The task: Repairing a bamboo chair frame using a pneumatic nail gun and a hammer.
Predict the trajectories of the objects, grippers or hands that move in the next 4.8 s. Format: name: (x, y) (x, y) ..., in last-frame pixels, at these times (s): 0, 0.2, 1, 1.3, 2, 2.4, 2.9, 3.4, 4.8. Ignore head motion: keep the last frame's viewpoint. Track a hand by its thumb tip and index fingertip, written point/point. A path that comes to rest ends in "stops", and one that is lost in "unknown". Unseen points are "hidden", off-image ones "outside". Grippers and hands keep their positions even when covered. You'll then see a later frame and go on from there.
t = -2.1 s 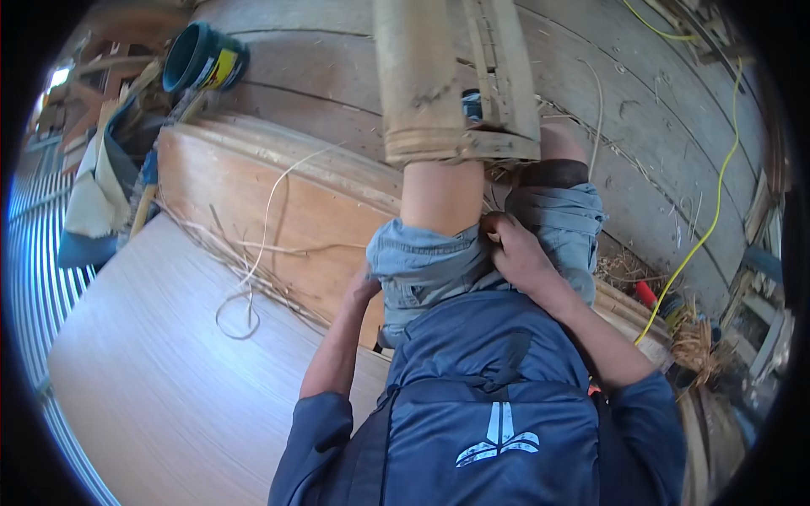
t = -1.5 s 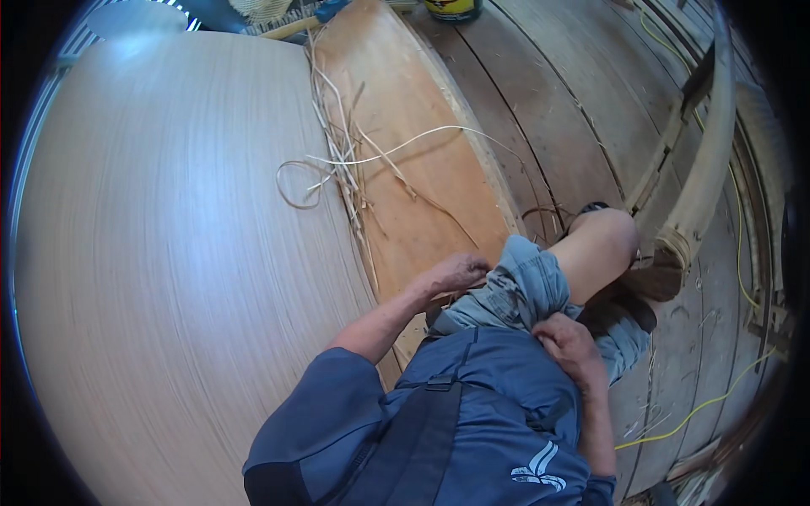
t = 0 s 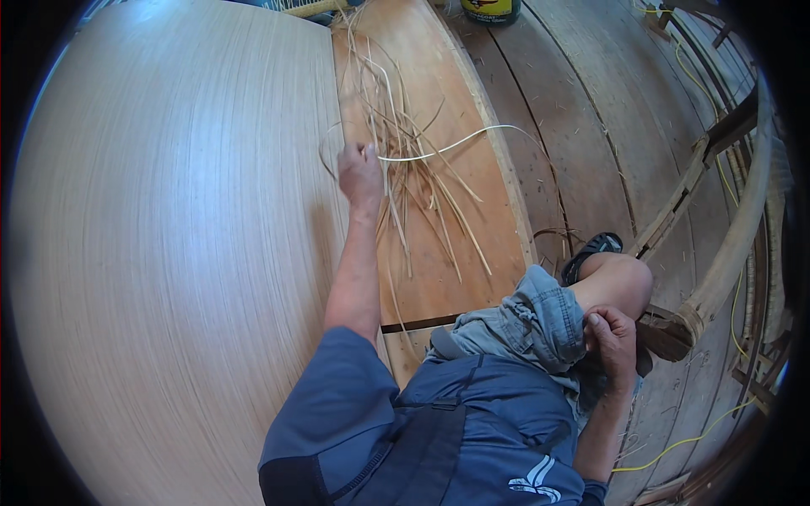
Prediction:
short rattan strip: hidden hidden hidden hidden hidden hidden (479, 211) (543, 254) (544, 271)
bunch of loose rattan strips: (399, 152) (407, 153) (389, 154) (411, 164) (393, 159) stops
left hand: (372, 147)/(362, 150) (390, 115)/(379, 123) (361, 136)/(364, 134) (368, 141)/(371, 140) (399, 146)/(394, 156) (374, 129)/(374, 125) (441, 148)/(442, 156) (489, 218)/(498, 220) (516, 256)/(527, 249)
right hand: (593, 313)/(586, 318) (593, 312)/(586, 317) (597, 311)/(588, 313) (604, 314)/(596, 317) (598, 310)/(589, 313) (599, 310)/(590, 311) (531, 288)/(543, 246) (584, 260)/(568, 267) (573, 268)/(570, 266)

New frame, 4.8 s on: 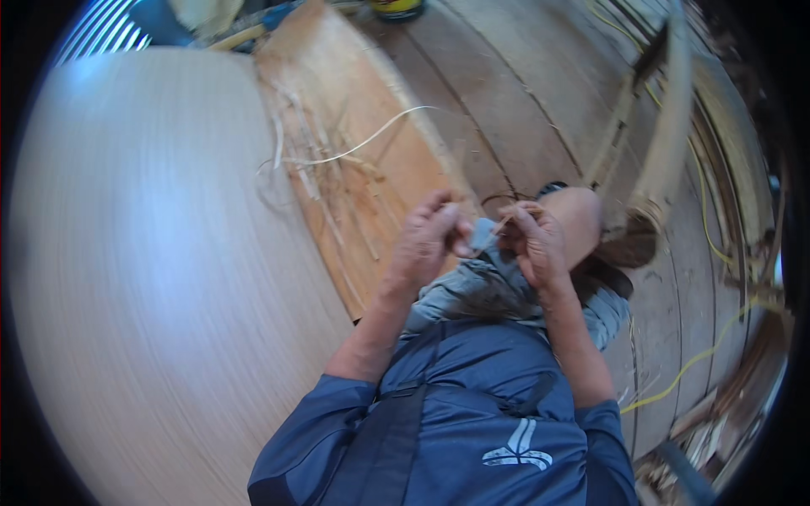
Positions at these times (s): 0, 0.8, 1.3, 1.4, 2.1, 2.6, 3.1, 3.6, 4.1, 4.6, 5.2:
orange pneumatic nail gun: hidden (566, 459) (566, 459) (553, 453) (542, 447) (607, 472) (661, 418) (697, 353) (672, 359) (663, 372) (652, 380)
short rattan strip: (487, 218) (565, 301) (571, 348) (582, 351) (619, 230) (628, 226) (631, 217) (634, 192) (636, 190) (643, 205) (644, 197)
left hand: (454, 207)/(463, 199) (543, 301)/(543, 297) (566, 334)/(568, 330) (574, 339)/(573, 330) (595, 232)/(592, 226) (610, 232)/(603, 223) (622, 221)/(612, 209) (626, 198)/(617, 186) (629, 200)/(618, 189) (634, 210)/(617, 214) (635, 204)/(625, 195)
right hand: (517, 208)/(514, 208) (585, 299)/(582, 299) (576, 414)/(579, 413) (553, 445)/(556, 449) (520, 451)/(538, 452) (599, 459)/(598, 461) (635, 411)/(652, 408) (676, 357)/(699, 335) (688, 315)/(687, 306) (688, 330)/(684, 319) (686, 317)/(680, 323)

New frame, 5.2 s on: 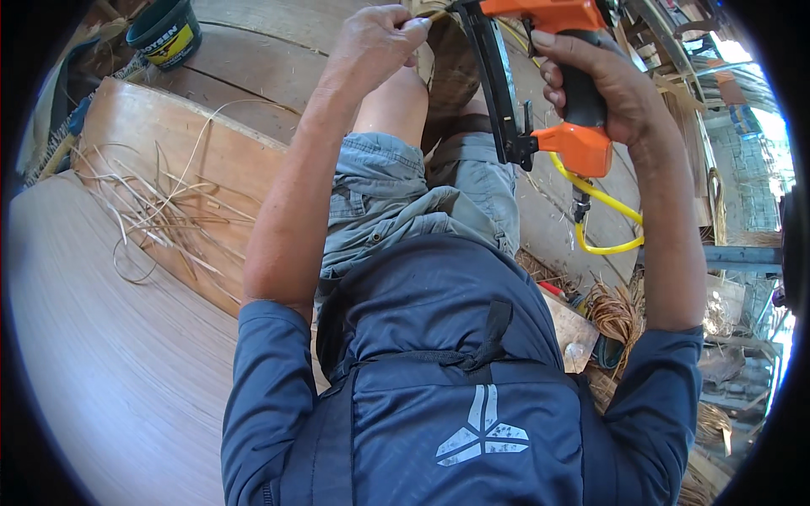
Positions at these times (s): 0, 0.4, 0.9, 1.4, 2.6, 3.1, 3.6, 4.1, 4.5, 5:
orange pneumatic nail gun: (552, 61) (543, 65) (550, 107) (551, 109) (569, 90) (568, 73) (564, 34) (543, 16) (547, 40) (552, 54)
short rattan strip: (433, 16) (431, 18) (431, 17) (430, 0) (446, 4) (433, 12) (447, 11) stops
left hand: (425, 22)/(417, 31) (421, 24)/(411, 17) (419, 26)/(408, 21) outside outside/(438, 8) (432, 24)/(428, 37) (444, 21)/(449, 36) (448, 13)/(452, 32) (449, 16)/(451, 35) (442, 27)/(442, 33)
right hand: (542, 43)/(546, 61) (542, 57)/(545, 65) (531, 94)/(530, 95) (527, 101)/(527, 105) (546, 100)/(543, 103) (550, 105)/(539, 106) (586, 63)/(576, 88) (559, 36)/(551, 62) (551, 3)/(549, 34) (563, 71)/(562, 94)

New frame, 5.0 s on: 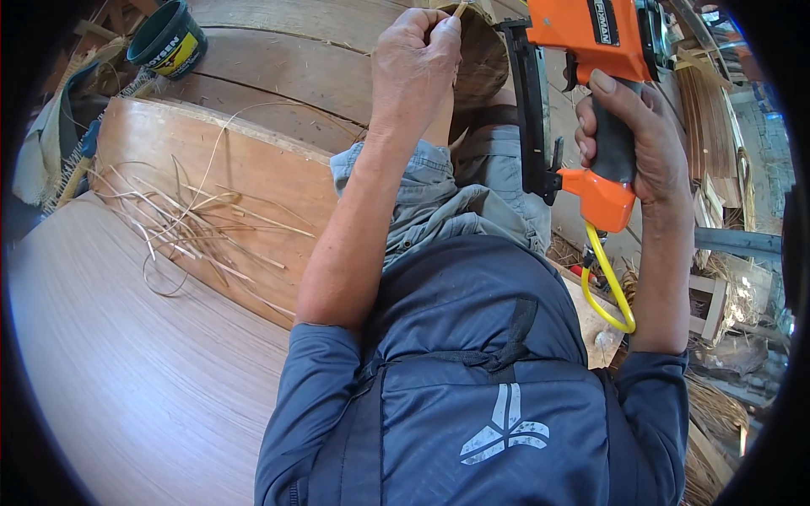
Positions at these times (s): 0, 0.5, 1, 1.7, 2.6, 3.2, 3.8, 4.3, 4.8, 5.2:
orange pneumatic nail gun: (589, 78) (582, 85) (586, 86) (608, 124) (615, 178) (613, 202) (638, 175) (659, 110) (633, 53) (613, 34)
short rattan strip: (458, 11) (441, 16) (401, 24) (358, 36) (490, 3) outside (514, 7) (538, 22) (547, 27) (546, 30)
wooden chair frame: (478, 44) (478, 44) (478, 44) (423, 3) (533, 9) (528, 50) (510, 46) (482, 43) (475, 46) (471, 57)
left hand: (455, 24)/(456, 30) (431, 10)/(422, 21) (434, 9)/(424, 12) (413, 15)/(425, 38) (540, 38)/(523, 32) (553, 30)/(547, 31) (563, 32)/(560, 36) (560, 43)/(552, 49) stops
right hand: (595, 79)/(593, 101) (589, 89)/(581, 103) (589, 93)/(582, 108) (615, 130)/(609, 122) (591, 186)/(591, 190) (595, 207)/(594, 211) (617, 194)/(625, 187) (662, 136)/(665, 135) (643, 74)/(649, 77) (621, 49)/(634, 63)

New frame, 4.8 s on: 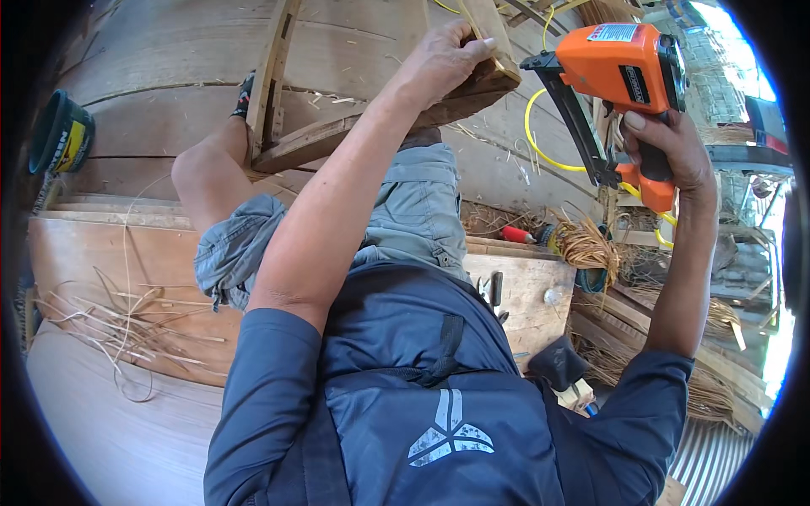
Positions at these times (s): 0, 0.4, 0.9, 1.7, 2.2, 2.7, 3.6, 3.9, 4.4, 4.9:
orange pneumatic nail gun: (616, 89) (592, 62) (572, 51) (618, 185) (541, 266) (514, 288) stops
dark-handled hammer: (468, 287) (468, 287) (468, 287) (468, 287) (468, 287) (463, 284) (563, 177) (520, 125) (480, 33) (532, 69)
short rattan strip: (478, 30) (478, 32) (485, 35) (450, 30) outside outside (401, 8) (392, 4) (415, 20) (431, 41)
wooden chair frame: (386, 70) (382, 82) (383, 88) (373, 82) (397, 45) (389, 43) (360, 60) (360, 56) (359, 70) (364, 84)
left hand: (499, 45)/(488, 54) (490, 46)/(484, 51) (492, 42)/(487, 50) (472, 39)/(458, 48) (466, 59)/(439, 42) (455, 64)/(439, 42) (486, 73)/(427, 34) (481, 73)/(426, 39) (481, 72)/(445, 46) (477, 75)/(448, 51)
right hand: (625, 115)/(624, 108) (607, 90)/(608, 92) (582, 80)/(599, 86) (622, 221)/(626, 204) (529, 283)/(547, 277) (465, 283)/(466, 281) (553, 162)/(538, 158) (528, 121)/(522, 139) (540, 54)/(573, 64) (563, 94)/(579, 118)

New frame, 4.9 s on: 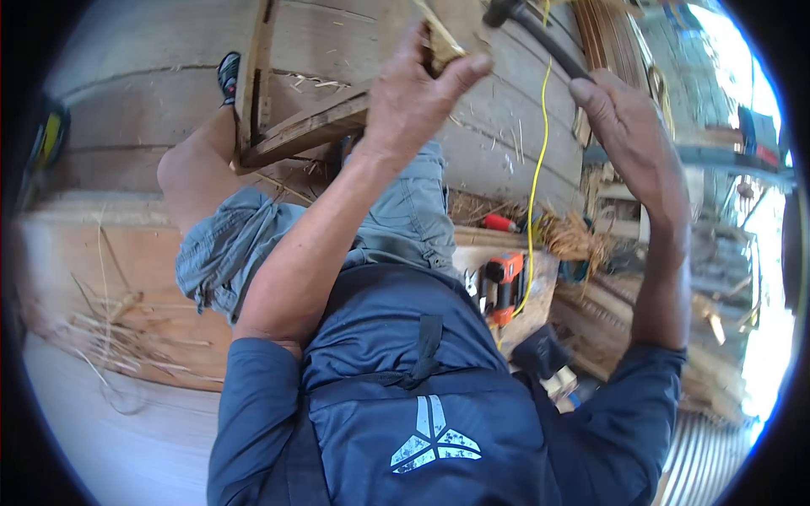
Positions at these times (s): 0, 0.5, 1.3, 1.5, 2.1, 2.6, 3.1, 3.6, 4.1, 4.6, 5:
dark-handled hammer: (567, 61) (448, 292) (459, 261) (459, 261) (459, 261) (459, 261) (459, 261) hidden hidden hidden hidden
metal snips with black loop handles: (471, 283) (471, 283) (511, 237) (555, 143) (583, 17) (525, 133) (524, 140) (488, 189) (454, 223) (442, 290) (438, 297)
short rattan strip: (437, 25) outside outside outside outside (393, 30) (463, 144) (462, 118) (443, 44) (447, 52) (416, 24)
wooden chair frame: (361, 70) (371, 25) (369, 13) stops
left hand: (487, 63)/(454, 37) (422, 95)/(415, 70) (394, 73)/(386, 48) outside/(391, 6) outside (379, 66)/(385, 75) (430, 155)/(426, 148) (437, 131)/(430, 121) (443, 37)/(410, 46) (456, 44)/(420, 42) (431, 13)/(399, 26)
right hand: (579, 88)/(589, 114) (440, 293)/(441, 290) (494, 241)/(502, 235) (528, 157)/(538, 151) (540, 52)/(529, 26) (500, 131)/(508, 122) (507, 131)/(498, 131) (492, 179)/(482, 153) (451, 214)/(457, 219) (454, 277)/(470, 270) (493, 285)/(510, 278)

